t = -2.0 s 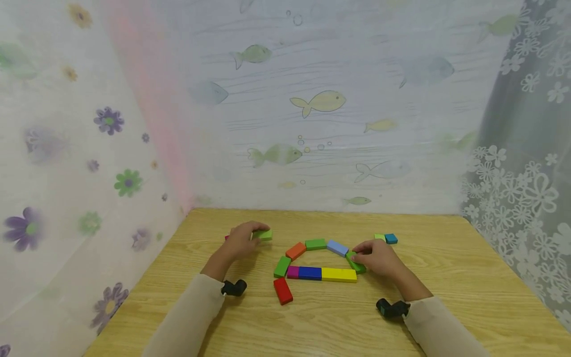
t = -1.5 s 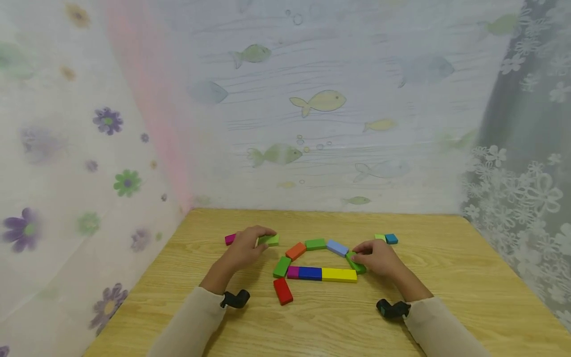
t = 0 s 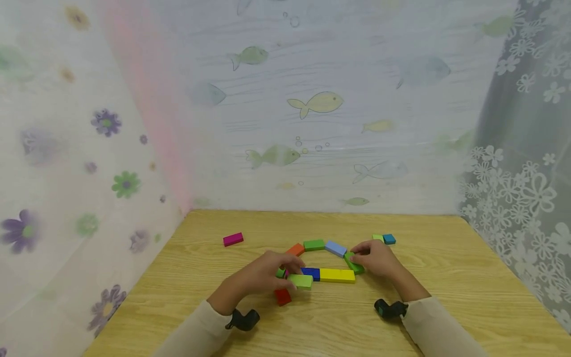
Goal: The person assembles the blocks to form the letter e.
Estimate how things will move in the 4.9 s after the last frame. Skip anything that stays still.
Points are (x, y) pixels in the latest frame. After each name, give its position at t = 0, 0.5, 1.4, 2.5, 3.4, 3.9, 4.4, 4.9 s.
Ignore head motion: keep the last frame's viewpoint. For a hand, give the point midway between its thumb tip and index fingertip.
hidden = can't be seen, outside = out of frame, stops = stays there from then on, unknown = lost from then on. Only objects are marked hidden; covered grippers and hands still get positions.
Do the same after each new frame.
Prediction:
long light green block: (301, 282) (304, 296) (303, 308) stops
left hand: (298, 279) (302, 292) (302, 304) (295, 303) (294, 304) (294, 304) (294, 304) (292, 290)

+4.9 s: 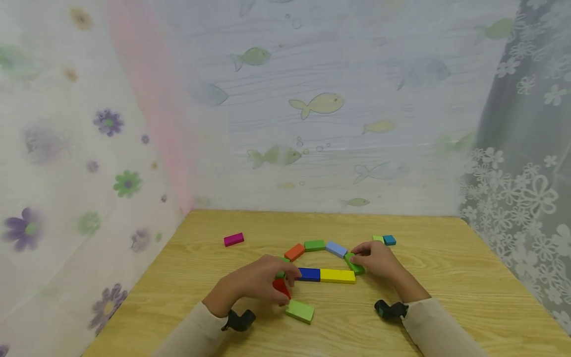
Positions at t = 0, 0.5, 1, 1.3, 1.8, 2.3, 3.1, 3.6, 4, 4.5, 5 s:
long magenta block: (234, 239) (234, 239) (234, 239) (234, 239) (234, 239) (236, 238) (239, 237) (251, 233) (262, 233) (275, 237) (293, 249)
left hand: (292, 290) (273, 264) (258, 246) (252, 238) (241, 233) (239, 235) (239, 236) (252, 233) (263, 234) (275, 240) (291, 254)

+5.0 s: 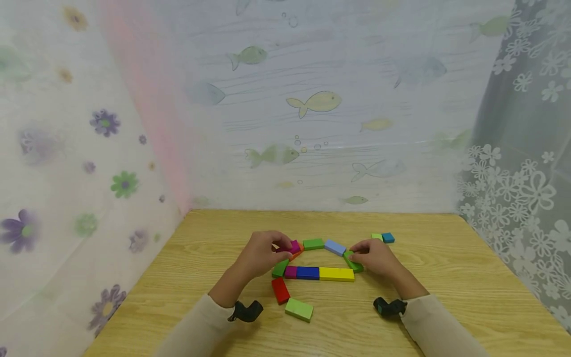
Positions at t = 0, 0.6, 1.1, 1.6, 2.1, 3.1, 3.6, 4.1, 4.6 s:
long magenta block: (291, 248) (309, 264) (322, 283) (332, 304) (334, 313) (332, 316) (329, 315) stops
left hand: (290, 253) (307, 269) (320, 288) (330, 308) (334, 319) (333, 321) (322, 316) stops

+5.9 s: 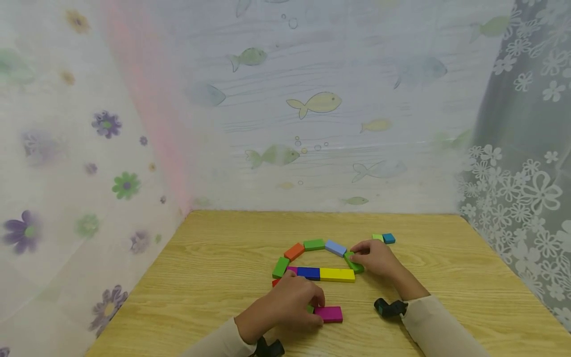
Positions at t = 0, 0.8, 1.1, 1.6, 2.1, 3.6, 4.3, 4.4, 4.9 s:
small light green square block: (377, 237) (377, 237) (377, 237) (377, 237) (377, 239) (377, 248) (374, 269) (372, 272) (363, 289)
right hand: (347, 255) (355, 242) (368, 235) (375, 237) (374, 240) (373, 251) (367, 274) (365, 277) (357, 293)

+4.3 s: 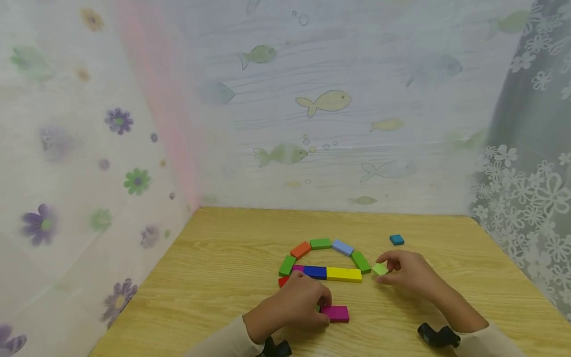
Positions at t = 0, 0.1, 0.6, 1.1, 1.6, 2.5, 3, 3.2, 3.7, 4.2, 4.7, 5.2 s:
small light green square block: (380, 269) (378, 272) (369, 289) (362, 303) (358, 308) stops
right hand: (373, 273) (371, 277) (363, 293) (357, 308) (352, 312) (351, 314) (350, 314) (350, 314) (350, 314) (353, 302) (361, 265) (371, 240)

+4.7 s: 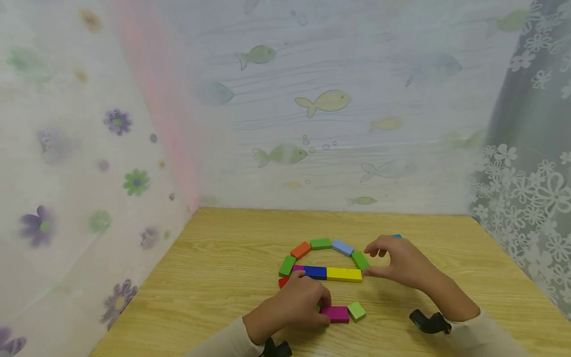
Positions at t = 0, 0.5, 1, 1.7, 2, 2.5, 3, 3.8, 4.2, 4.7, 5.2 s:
small teal square block: (397, 236) (397, 236) (397, 236) (397, 236) (397, 238) (398, 238) (395, 239) (392, 256) (384, 272) (376, 286) (371, 296)
right hand: (361, 265) (371, 240) (381, 229) (390, 232) (391, 236) (392, 238) (388, 239) (386, 257) (377, 273) (369, 288) (365, 298)

